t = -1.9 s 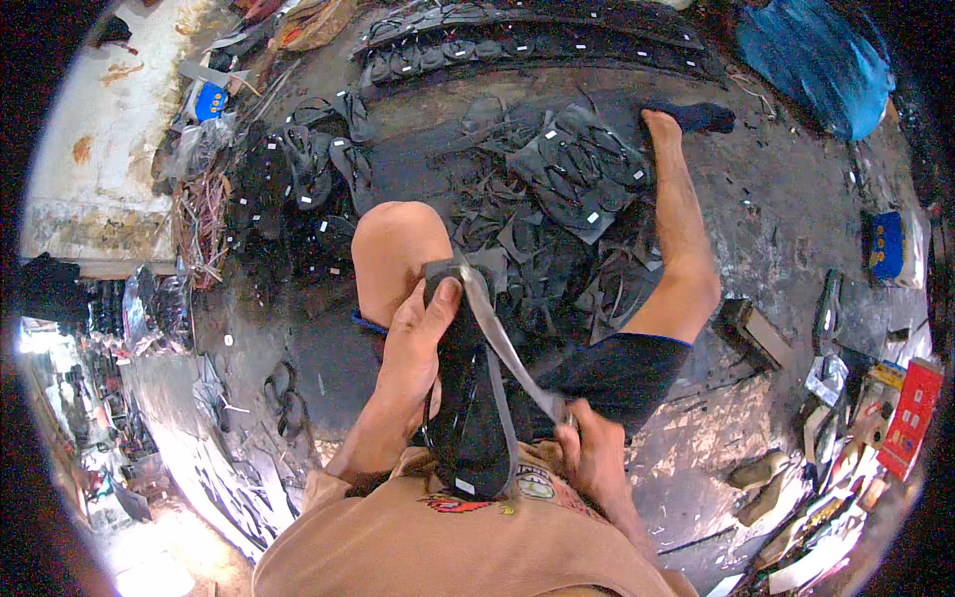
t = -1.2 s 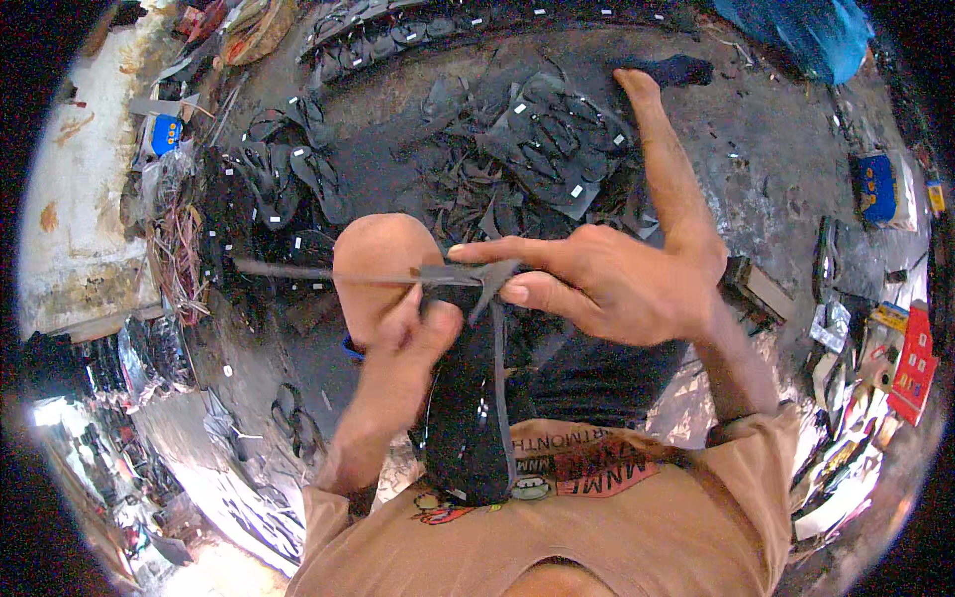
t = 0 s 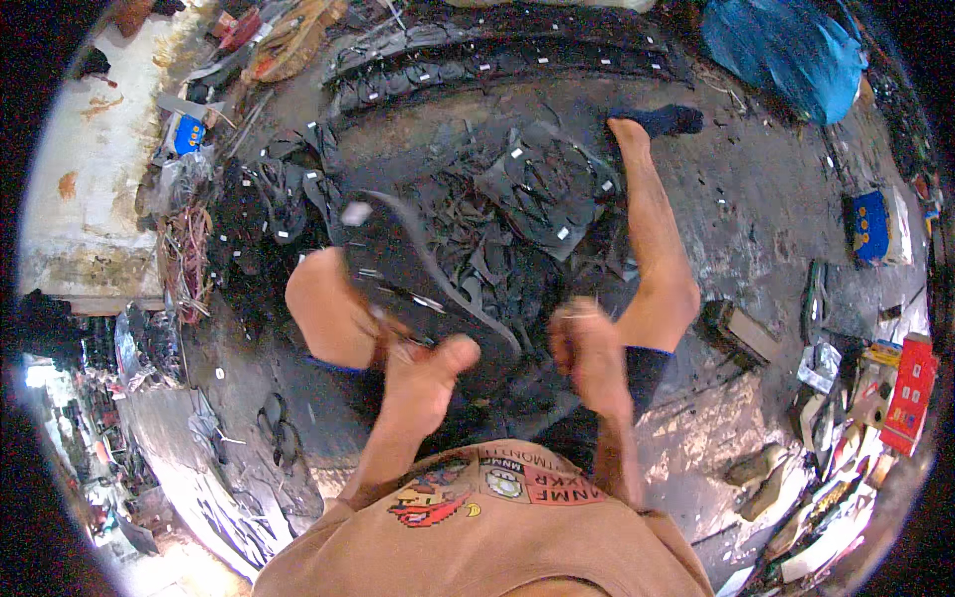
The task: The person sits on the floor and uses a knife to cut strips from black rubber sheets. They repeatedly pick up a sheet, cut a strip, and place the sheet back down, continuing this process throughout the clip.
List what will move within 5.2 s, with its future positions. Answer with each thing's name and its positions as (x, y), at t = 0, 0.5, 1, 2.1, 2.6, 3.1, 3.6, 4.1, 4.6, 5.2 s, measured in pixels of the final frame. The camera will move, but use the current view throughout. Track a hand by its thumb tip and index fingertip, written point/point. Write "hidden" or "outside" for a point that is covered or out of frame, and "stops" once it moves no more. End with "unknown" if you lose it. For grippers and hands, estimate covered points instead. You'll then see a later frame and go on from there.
long knife: (619, 292) (734, 296) (529, 293) hidden hidden (539, 211) (476, 323) (501, 342) (524, 358) (435, 305)
black flip-flop: (524, 200) (524, 200) (456, 241) (462, 253) (386, 283) (433, 382) (424, 399) (409, 308) (398, 268) (411, 298)
black flip-flop: (549, 182) (549, 182) (496, 219) (497, 220) (491, 260) stops
black flip-flop: (576, 161) (576, 161) (534, 195) (523, 188) (527, 244) stops
left hand: (442, 333)/(430, 297) (532, 211)/(487, 239) (468, 238)/(465, 256) (465, 252)/(470, 266) (408, 338)/(385, 309) (405, 289)/(429, 282) (437, 330)/(443, 316) (398, 283)/(409, 261) (417, 270)/(419, 247) (449, 352)/(439, 317)
right hand: (586, 313)/(571, 323) (702, 329)/(671, 328) (535, 337)/(547, 344) (533, 279)/(520, 263) (464, 231)/(461, 249) (529, 339)/(523, 322) (545, 377)/(556, 366) (546, 217)/(537, 212) (551, 431)/(554, 422) (497, 357)/(505, 358)

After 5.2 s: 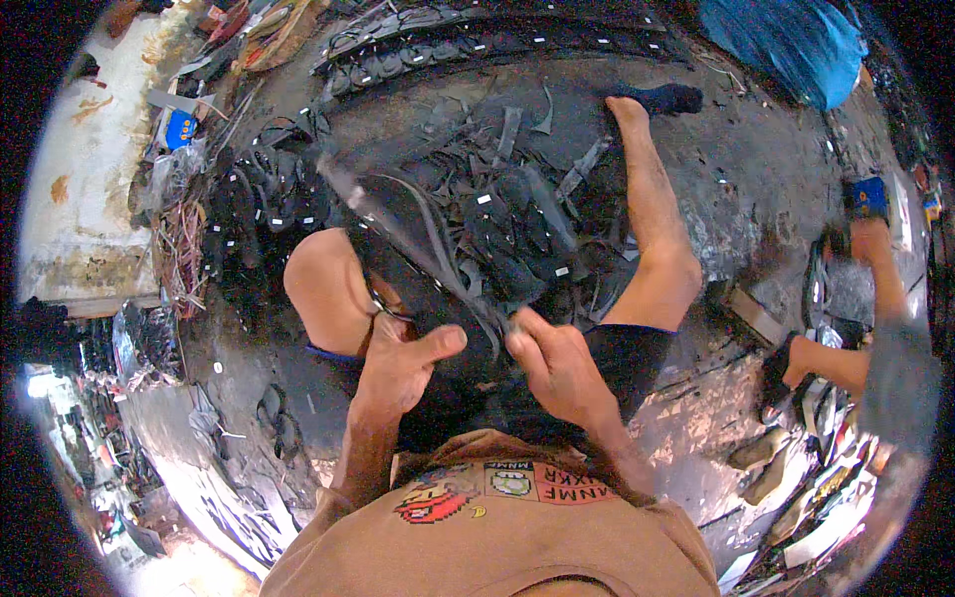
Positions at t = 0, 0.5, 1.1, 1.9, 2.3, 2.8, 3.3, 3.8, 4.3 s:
long knife: (445, 281) (455, 284) (586, 156) (483, 333) (404, 280) (582, 154) (528, 330) (650, 298) (746, 267)
black flip-flop: (421, 272) (419, 263) (479, 286) (449, 388) (438, 370) (403, 225) (439, 300) (321, 220) hidden
left hand: (460, 329)/(449, 294) (418, 286)/(424, 297) (476, 332)/(444, 290) (441, 314)/(449, 297) (447, 311)/(454, 299) (407, 251)/(431, 228) (453, 305)/(435, 276) (324, 238)/(339, 212) (534, 247)/(484, 256)
right hand: (509, 335)/(517, 337) (501, 347)/(514, 346) (509, 232)/(510, 224) (541, 394)/(544, 381) (496, 294)/(485, 244) (588, 283)/(569, 222) (570, 403)/(579, 391) (629, 283)/(618, 278) (729, 299)/(707, 296)

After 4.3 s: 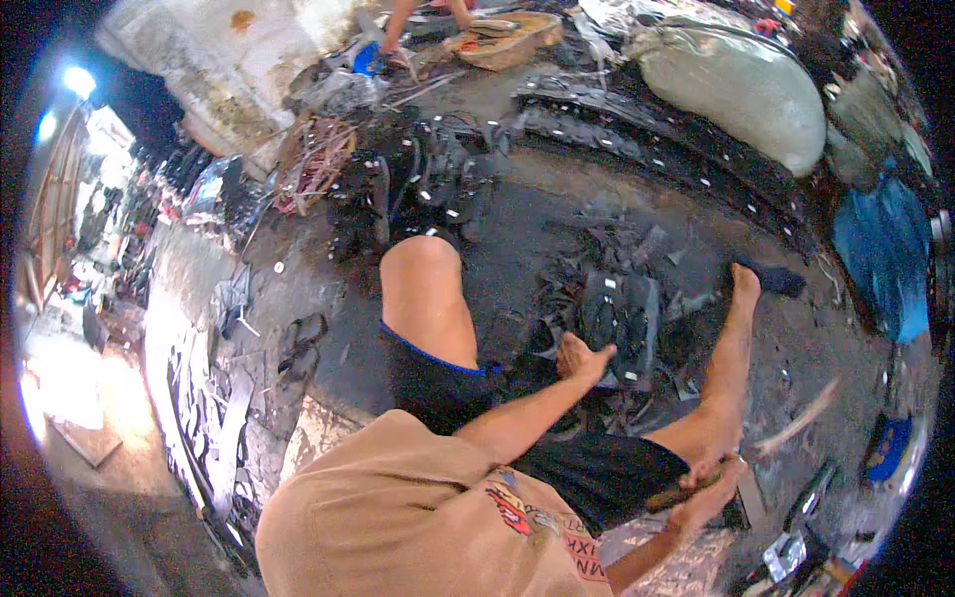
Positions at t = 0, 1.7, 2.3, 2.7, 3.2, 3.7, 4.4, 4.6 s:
long knife: (768, 445) (613, 302) (663, 283) (703, 287) (554, 436) (573, 430) (601, 421) (613, 358)
black flip-flop: (603, 321) (606, 310) (569, 316) (570, 394) (530, 419) (571, 396) (599, 311) (593, 327)
black flip-flop: (636, 325) (646, 320) (662, 359) stops
left hand: (613, 351)/(569, 334) (607, 322)/(602, 341) (551, 354)/(547, 343) (605, 328)/(607, 313) (562, 365)/(559, 360) (587, 343)/(586, 334) (599, 344)/(596, 336) (588, 384)/(587, 360)
right hand: (744, 464)/(727, 455) (608, 369)/(619, 361) (641, 304)/(617, 319) (646, 373)/(661, 342) (559, 496)/(567, 495) (631, 323)/(622, 314) (590, 479)/(598, 482) (613, 435)/(623, 440)

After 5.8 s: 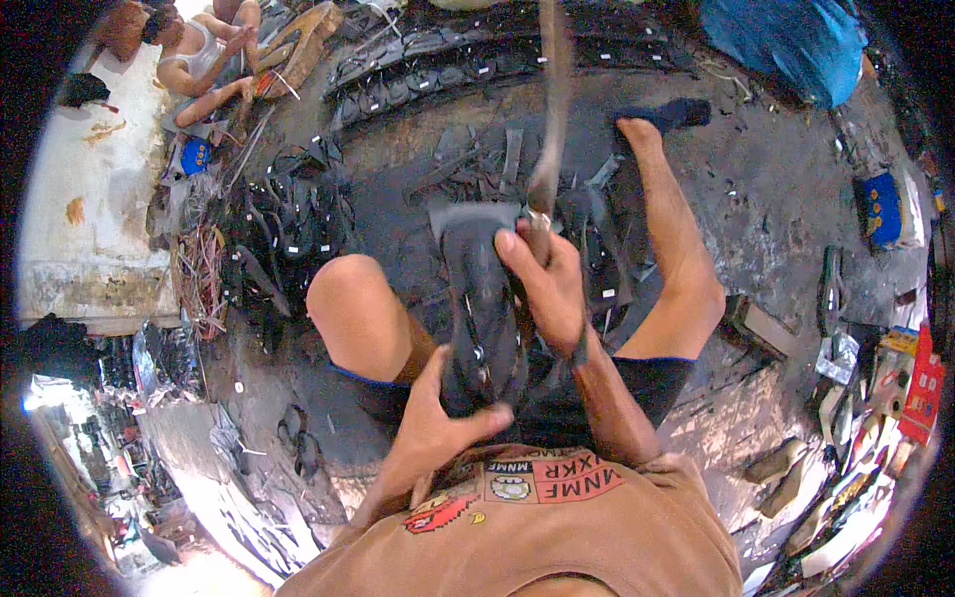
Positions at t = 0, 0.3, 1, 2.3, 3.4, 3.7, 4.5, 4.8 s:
long knife: (548, 164) (529, 307) (433, 306) (503, 331) (797, 358) (770, 229) (540, 378) (526, 411)
black flip-flop: (480, 310) (441, 383) (445, 405) (455, 311) hidden hidden hidden hidden
black flip-flop: (600, 254) (600, 254) (600, 254) (600, 254) (608, 245) (618, 254) (463, 411) (451, 410)
left hand: (502, 400)/(469, 342) (419, 306)/(436, 289) (452, 347)/(457, 320) (488, 368)/(475, 342) (594, 250)/(592, 241) (639, 260)/(629, 282) (464, 335)/(464, 310) (441, 341)/(449, 330)
right hand: (504, 234)/(501, 245) (552, 358)/(534, 347) (528, 338)/(530, 304) (581, 389)/(588, 379) (769, 372)/(748, 366) (682, 278)/(692, 267) (582, 446)/(576, 442) (569, 482)/(572, 468)

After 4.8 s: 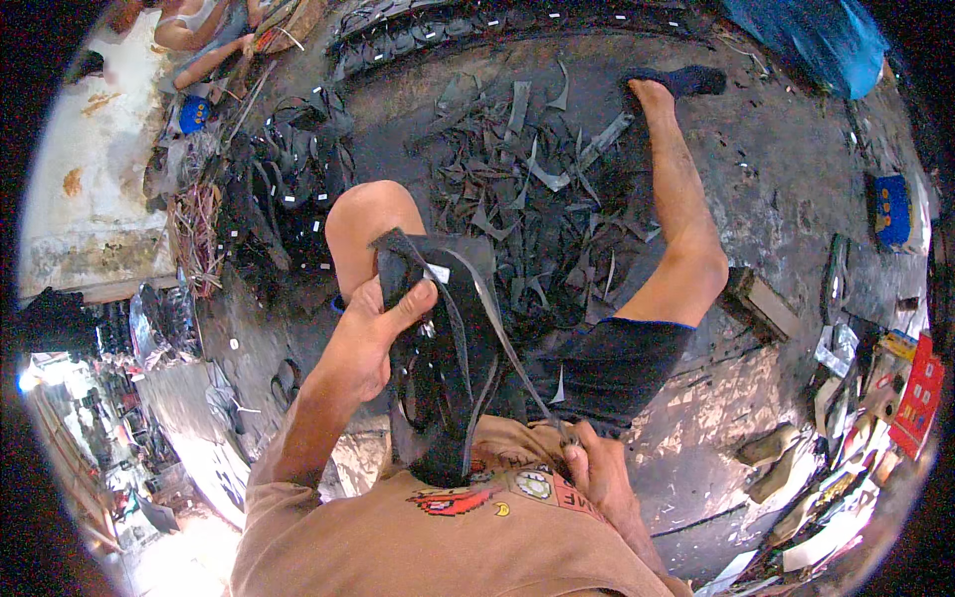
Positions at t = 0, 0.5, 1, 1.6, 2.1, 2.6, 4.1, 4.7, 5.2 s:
long knife: (521, 369) (461, 257) (596, 126) (556, 280) (507, 271) (457, 263) (518, 361) (534, 347) (547, 336)
black flip-flop: (442, 363) (442, 347) (408, 149) (477, 232) (449, 262) (440, 268) (431, 373) (418, 270) (415, 226)
left hand: (433, 287)/(442, 277) (461, 290)/(465, 275) (453, 192)/(451, 155) (481, 252)/(459, 221) (454, 288)/(450, 271) (460, 322)/(452, 285) (414, 276)/(443, 279) (379, 223)/(400, 210) (440, 237)/(448, 215)
right hand: (563, 446)/(566, 432) (511, 267)/(501, 234) (586, 241)/(577, 195) (593, 360)/(597, 354) (521, 344)/(523, 320) (523, 338)/(531, 319) (560, 428)/(567, 414) (527, 175)/(520, 165) (570, 412)/(570, 395)

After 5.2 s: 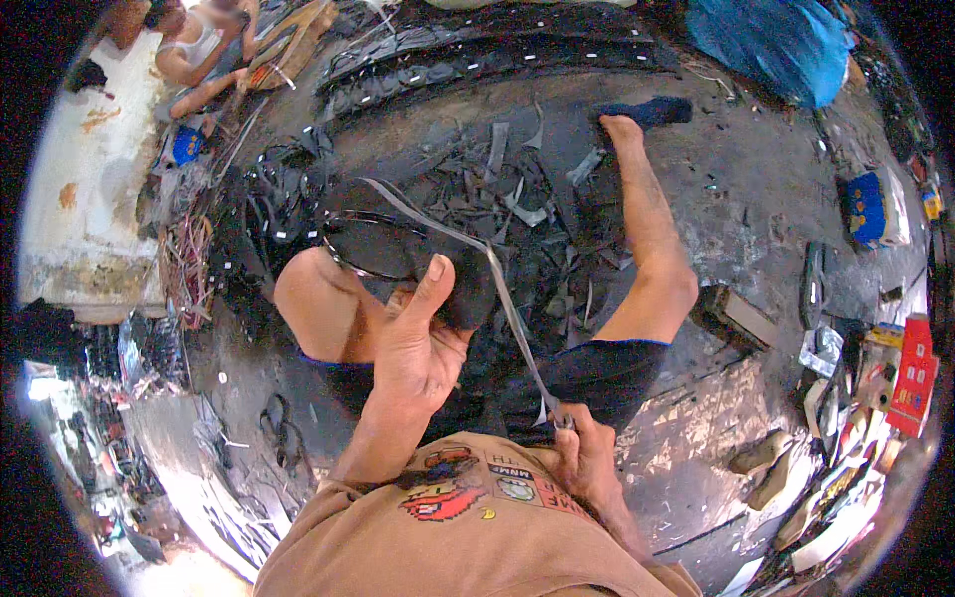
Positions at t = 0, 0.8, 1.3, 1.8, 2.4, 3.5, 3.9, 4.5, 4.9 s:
long knife: (530, 358) (432, 268) (530, 156) (635, 145) (600, 32) (783, 419) (724, 307) (760, 357) (724, 347)
black flip-flop: (406, 254) (422, 285) (385, 280) hidden hidden hidden hidden hidden hidden
long rubber sheet of flip-flops: (485, 63) (485, 63) (485, 63) (485, 63) (485, 63) (635, 126) (642, 130) (597, 164) (600, 172)
left hand: (428, 264)/(435, 244) (457, 347)/(454, 308) (422, 369)/(406, 313) (332, 242)/(294, 222) (305, 226)/(290, 208) (545, 94)/(540, 94) (559, 84)/(556, 84) (490, 153)/(493, 153) (496, 171)/(505, 186)
right hand: (555, 428)/(555, 414) (484, 319)/(493, 309) (531, 205)/(545, 201) (602, 187)/(609, 186) (584, 20)/(594, 23) (785, 410)/(784, 415) (720, 339)/(715, 339) (741, 380)/(754, 382) (700, 378)/(721, 367)

